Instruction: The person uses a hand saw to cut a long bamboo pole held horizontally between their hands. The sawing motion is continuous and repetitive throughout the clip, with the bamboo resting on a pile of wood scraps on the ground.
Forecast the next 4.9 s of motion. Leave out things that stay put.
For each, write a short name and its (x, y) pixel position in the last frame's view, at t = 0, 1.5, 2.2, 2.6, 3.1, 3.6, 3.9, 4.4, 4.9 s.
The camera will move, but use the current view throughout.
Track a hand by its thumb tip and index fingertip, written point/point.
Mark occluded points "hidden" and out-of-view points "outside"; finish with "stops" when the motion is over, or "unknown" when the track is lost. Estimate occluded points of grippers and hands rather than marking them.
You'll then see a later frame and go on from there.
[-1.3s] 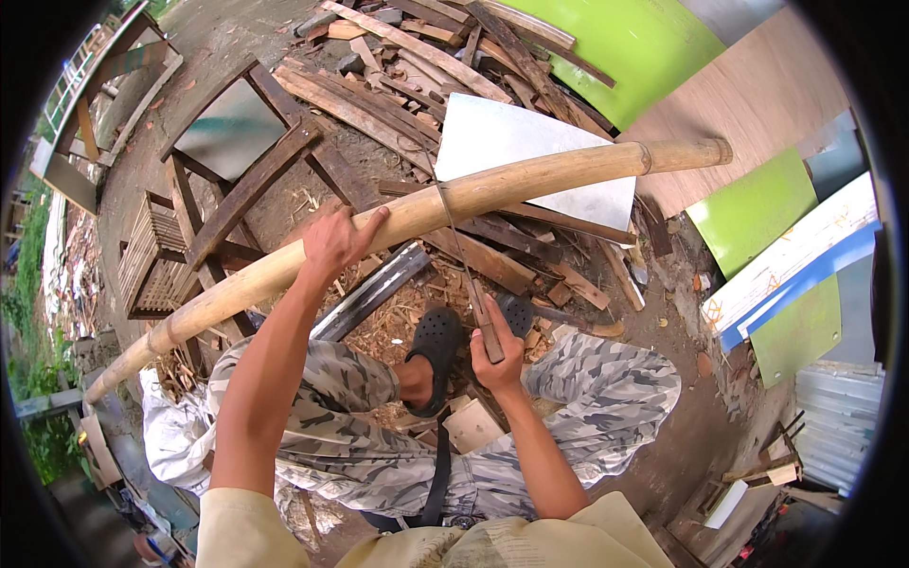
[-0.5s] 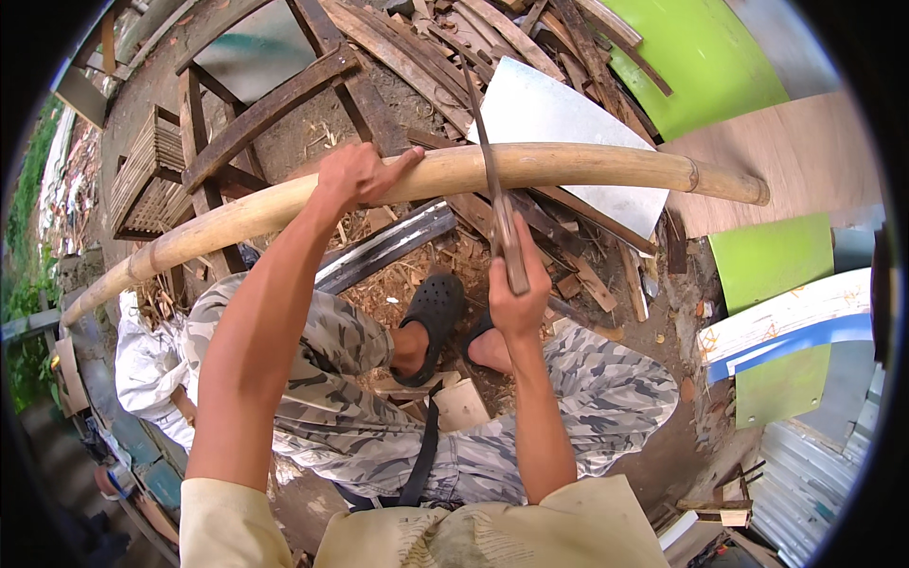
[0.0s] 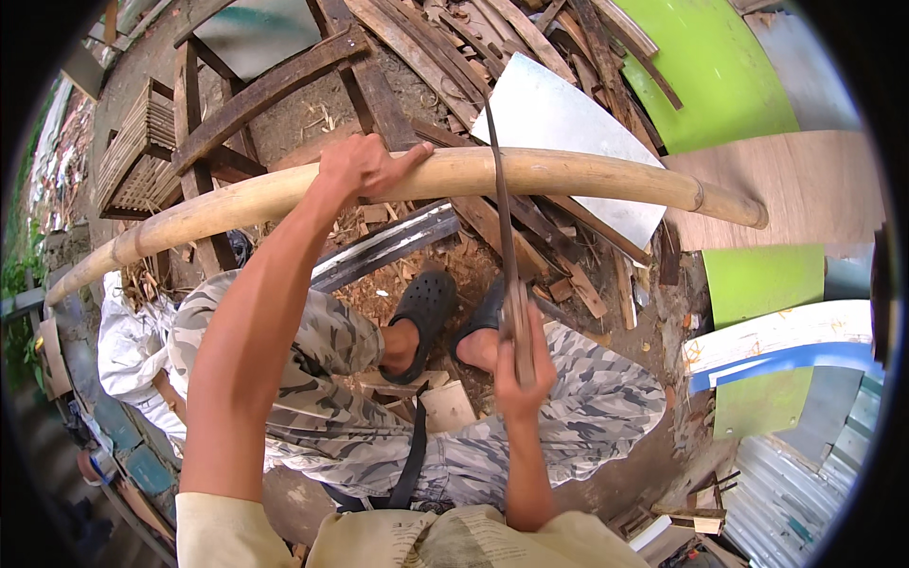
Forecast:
hand saw with wooden handle: (508, 248) (506, 233) (500, 209) (505, 305) (496, 191) (500, 258) (502, 254) (495, 222) (495, 222)
left hand: (431, 149)/(366, 179) (437, 148)/(372, 178) (432, 156)/(368, 185) (428, 160)/(365, 190) (426, 157)/(363, 187) (425, 157)/(362, 185) (408, 199)/(373, 149) (411, 182)/(364, 159) (415, 191)/(365, 167)
right hand: (507, 340)/(528, 301) (501, 329)/(526, 291) (499, 310)/(527, 271) (496, 429)/(522, 399) (489, 281)/(516, 238) (491, 353)/(519, 312) (495, 340)/(520, 293) (489, 303)/(514, 257) (483, 321)/(508, 287)

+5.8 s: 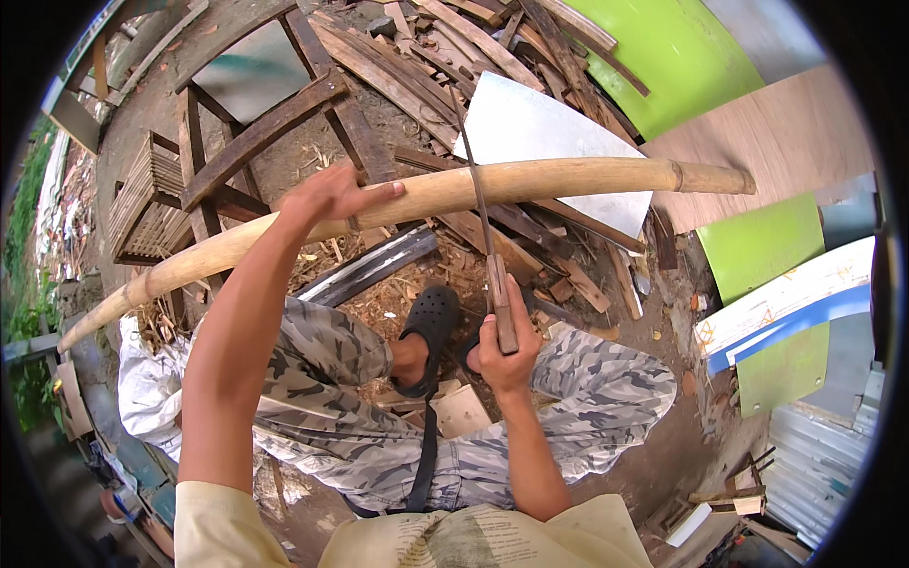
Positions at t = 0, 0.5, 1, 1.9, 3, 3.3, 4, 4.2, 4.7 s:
long split bamboo pole: (418, 196) (414, 182) (422, 182) (411, 194) (416, 191) (419, 192) (419, 196) (420, 198) (423, 214)
hand saw with wooden handle: (486, 227) (487, 218) (509, 246) (498, 263) (498, 256) (490, 226) (484, 233) (484, 240) (483, 258)
left hand: (402, 194)/(351, 202) (409, 215)/(355, 194) (414, 209)/(350, 202) (414, 226)/(353, 210) (416, 226)/(356, 207) (413, 224)/(357, 206) (414, 230)/(356, 208) (416, 230)/(360, 203) (414, 233)/(355, 222)
right hand: (492, 318)/(512, 273) (490, 287)/(511, 232) (515, 337)/(537, 284) (510, 364)/(531, 313) (506, 353)/(527, 304) (500, 315)/(521, 264) (491, 316)/(508, 268) (489, 322)/(506, 276) (487, 339)/(503, 298)

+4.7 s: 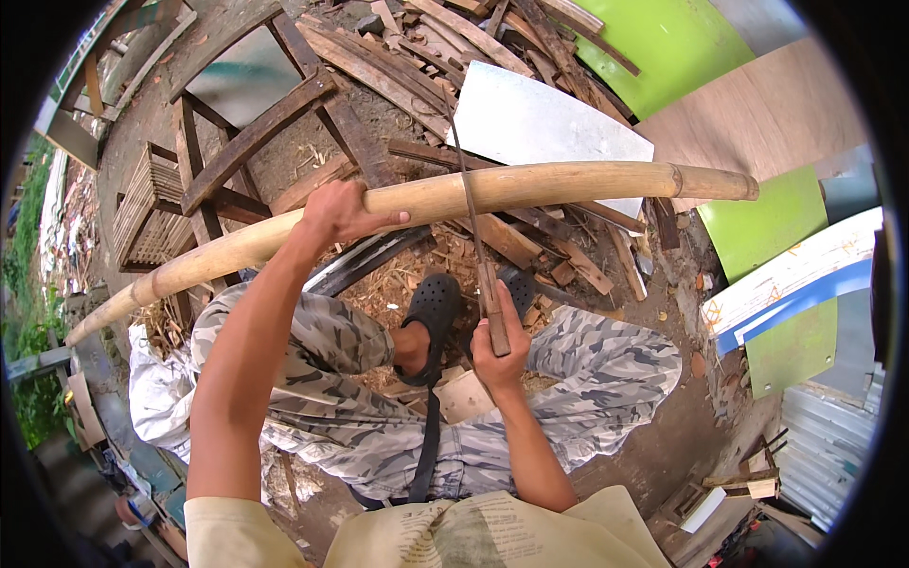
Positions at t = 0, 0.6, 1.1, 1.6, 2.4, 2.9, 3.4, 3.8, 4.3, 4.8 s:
long split bamboo pole: (418, 200) (419, 202) (412, 176) (409, 186) (408, 192) (415, 183) (416, 182) (406, 183) (403, 193) (407, 207)
hand saw with wooden handle: (477, 239) (480, 232) (472, 208) (487, 260) (470, 199) (467, 189) (467, 195) (465, 186) (472, 183) (481, 194)
left hand: (409, 219)/(352, 212) (412, 218)/(352, 214) (402, 197)/(343, 197) (401, 202)/(347, 202) (405, 207)/(351, 204) (403, 203)/(349, 195) (403, 203)/(351, 193) (388, 215)/(351, 168) (381, 208)/(344, 196) (395, 217)/(343, 216)
right hand: (486, 319)/(500, 277) (491, 319)/(509, 272) (483, 287)/(499, 239) (501, 360)/(517, 318) (475, 281)/(496, 242) (470, 277)/(490, 244) (470, 277)/(493, 245) (471, 269)/(485, 238) (485, 258)/(503, 220) (495, 272)/(513, 231)

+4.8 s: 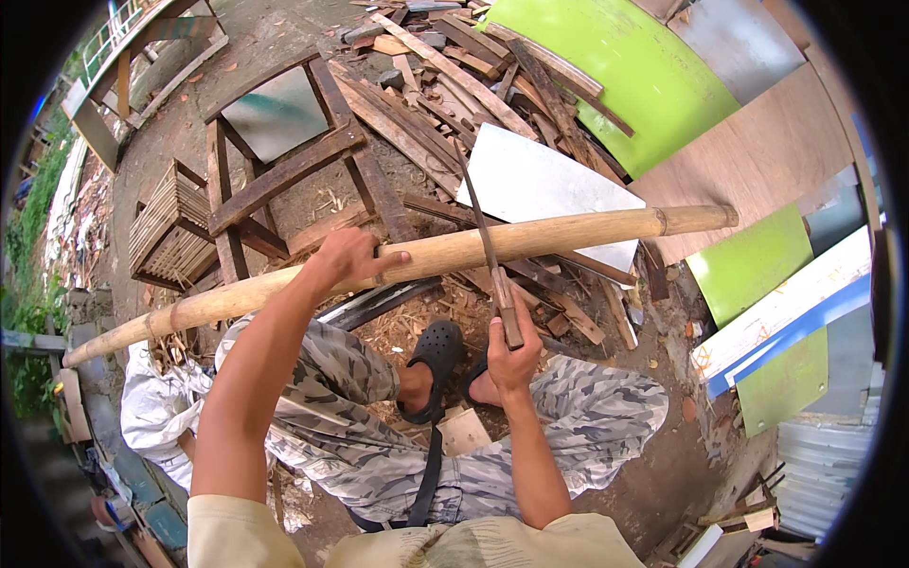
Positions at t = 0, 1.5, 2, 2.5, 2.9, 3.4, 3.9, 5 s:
long split bamboo pole: (420, 257) (441, 245) (447, 241) (451, 242) (453, 241) (451, 239) stops
hand saw with wooden handle: (489, 248) (505, 279) (506, 283) (515, 298) (519, 313) stops
left hand: (410, 265)/(361, 260) (427, 270)/(422, 228) (434, 240)/(434, 232) stops
right hand: (498, 318)/(515, 283) (516, 358)/(532, 317) (517, 362)/(533, 319) (529, 381)/(545, 333) (536, 393)/(550, 343) (528, 404)/(542, 353) (529, 388)/(543, 340) (536, 401)/(548, 354)

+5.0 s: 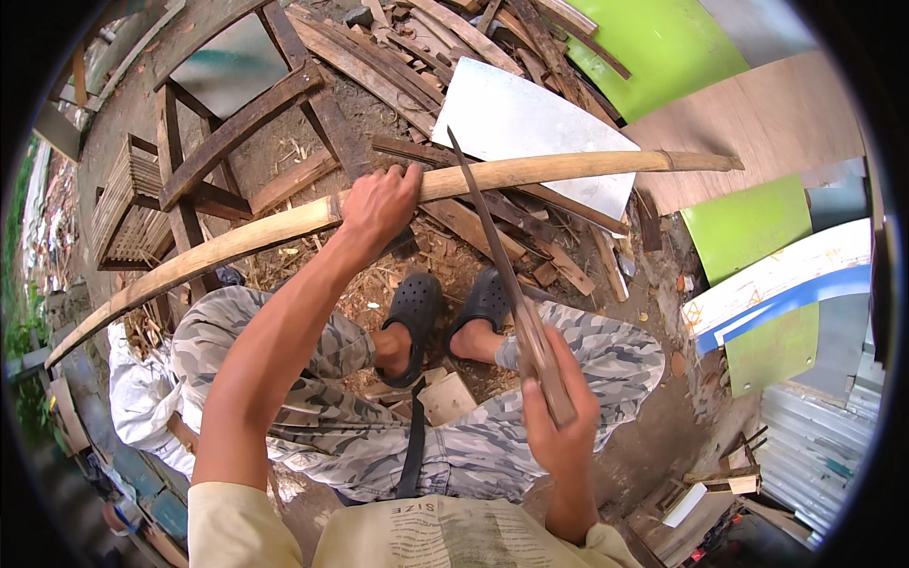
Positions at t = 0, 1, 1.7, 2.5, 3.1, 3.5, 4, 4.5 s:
hand saw with wooden handle: (510, 281) (488, 252) (511, 301) (473, 176) (488, 252) (479, 178) (474, 165) (476, 175)
right hand: (531, 381)/(544, 326) (502, 348)/(512, 289) (526, 418)/(544, 366) (489, 274)/(504, 217) (497, 355)/(516, 307) (488, 276)/(509, 226) (489, 265)/(505, 212) (487, 277)/(504, 229)

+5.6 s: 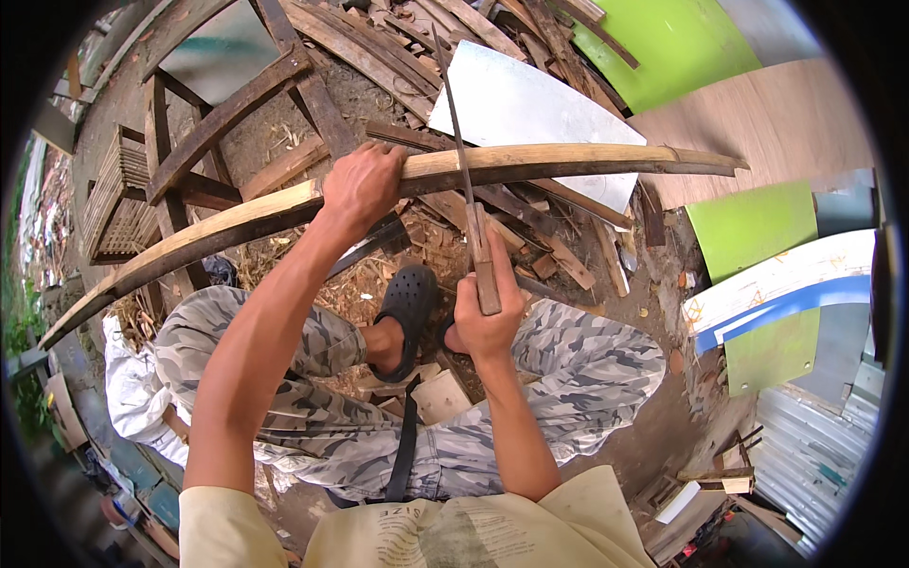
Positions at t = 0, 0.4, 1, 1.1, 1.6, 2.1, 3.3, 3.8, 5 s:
long split bamboo pole: (415, 173) (412, 177) (415, 174) (415, 176) (415, 172) (415, 169) (408, 178) (411, 174) (383, 180)
hand saw with wooden handle: (467, 182) (474, 237) (474, 173) (472, 192) (472, 191) (470, 177) (487, 293) stops
left hand: (395, 173)/(392, 165) (397, 178)/(392, 170) (396, 177)/(393, 167) (397, 175)/(399, 164) (404, 171)/(397, 159) (399, 173)/(397, 160) (393, 171)/(395, 167) (404, 170)/(400, 158) (367, 209)/(325, 151)
right hand: (472, 289)/(495, 240) (479, 343)/(502, 300) (479, 275)/(498, 229) (486, 308)/(508, 261) (484, 298)/(507, 249) (481, 282)/(504, 229) (490, 393)/(510, 353) (489, 393)/(511, 354) (486, 399)/(506, 360)

